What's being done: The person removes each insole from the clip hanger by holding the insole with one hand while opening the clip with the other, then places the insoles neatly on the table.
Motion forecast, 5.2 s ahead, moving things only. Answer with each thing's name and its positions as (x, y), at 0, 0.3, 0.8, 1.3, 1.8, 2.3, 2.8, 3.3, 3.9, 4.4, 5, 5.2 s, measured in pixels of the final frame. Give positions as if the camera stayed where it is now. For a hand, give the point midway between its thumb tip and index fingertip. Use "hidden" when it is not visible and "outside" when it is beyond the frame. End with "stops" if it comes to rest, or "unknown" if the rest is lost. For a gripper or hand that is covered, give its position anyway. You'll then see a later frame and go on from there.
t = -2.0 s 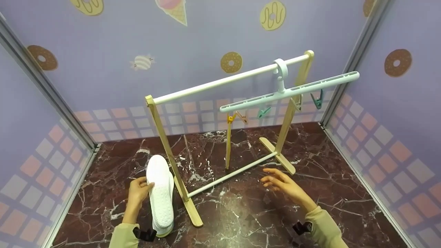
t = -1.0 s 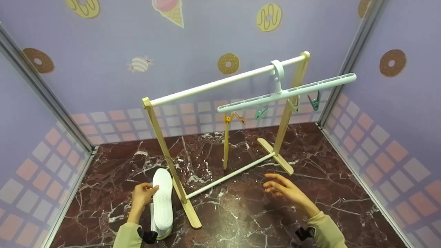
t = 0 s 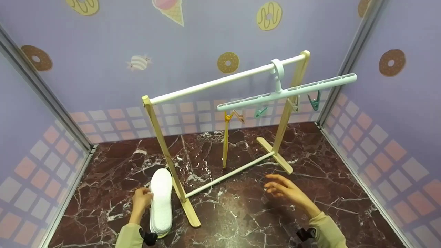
left hand: (149, 190) (147, 193) (146, 192) (150, 184) (153, 175) (150, 167) (155, 167) (166, 164) (183, 161) (195, 157) (205, 153) (206, 152)
right hand: (267, 177) (266, 178) (266, 178) (267, 177) (267, 177) (267, 177) (267, 171) (268, 166) (265, 160) (262, 155) (257, 148) (256, 147)

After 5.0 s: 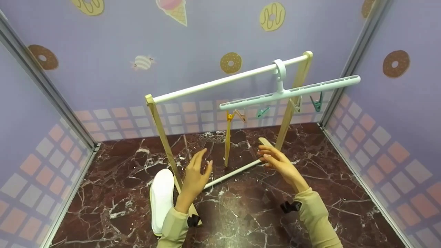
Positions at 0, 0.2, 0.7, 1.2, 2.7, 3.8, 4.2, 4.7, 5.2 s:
yellow insole: (227, 145) (227, 145) (227, 145) (227, 145) (227, 145) (228, 141) (231, 136) (232, 132) (230, 136)
left hand: (207, 152) (208, 151) (210, 150) (212, 149) (222, 145) (227, 136) (228, 135) (225, 130) (225, 131)
right hand: (259, 148) (258, 147) (254, 141) (252, 137) (246, 124) (237, 122) (238, 118) (237, 117) (237, 122)

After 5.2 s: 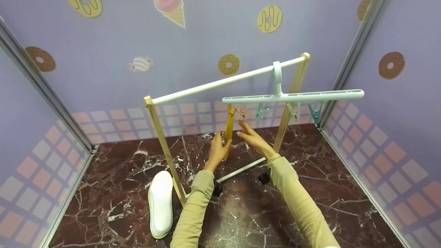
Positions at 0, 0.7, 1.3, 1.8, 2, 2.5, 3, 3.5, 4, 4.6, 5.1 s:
yellow insole: (228, 138) (226, 141) (228, 145) (230, 148) (230, 149) (231, 152) (233, 153) (233, 154) (233, 155) (231, 158) (229, 158)
left hand: (224, 132) (224, 135) (227, 137) (229, 145) (228, 146) (226, 148) (227, 151) (228, 152) (228, 154) (226, 156) (224, 156)
right hand: (236, 124) (237, 121) (233, 116) (230, 115) (229, 116) stops

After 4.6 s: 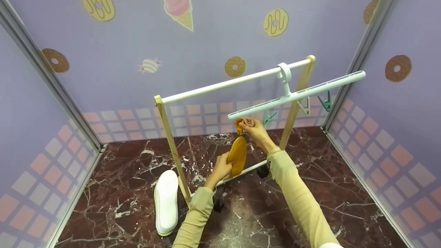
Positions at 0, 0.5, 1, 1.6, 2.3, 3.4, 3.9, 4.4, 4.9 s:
yellow insole: (236, 158) (234, 158) (231, 159) (228, 162) (222, 163) (204, 163) (199, 168) (190, 172) (179, 176)
pale blue clip hanger: (295, 96) (295, 97) (294, 97) (283, 97) stops
left hand: (231, 156) (229, 156) (227, 156) (223, 154) (217, 157) (197, 158) (192, 163) (182, 168) (170, 172)
right hand: (235, 120) (235, 119) (238, 117) (238, 114) (241, 122) (249, 136) (255, 141) (255, 145) (256, 149)

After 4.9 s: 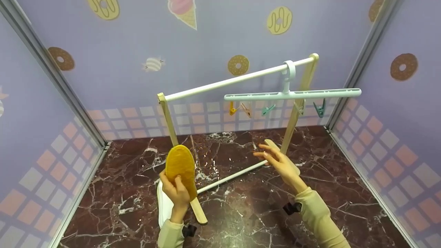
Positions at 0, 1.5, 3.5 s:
yellow insole: (181, 173) (158, 173) (171, 196)
left hand: (172, 170) (148, 164) (163, 178)
right hand: (258, 147) (262, 154) (264, 164)

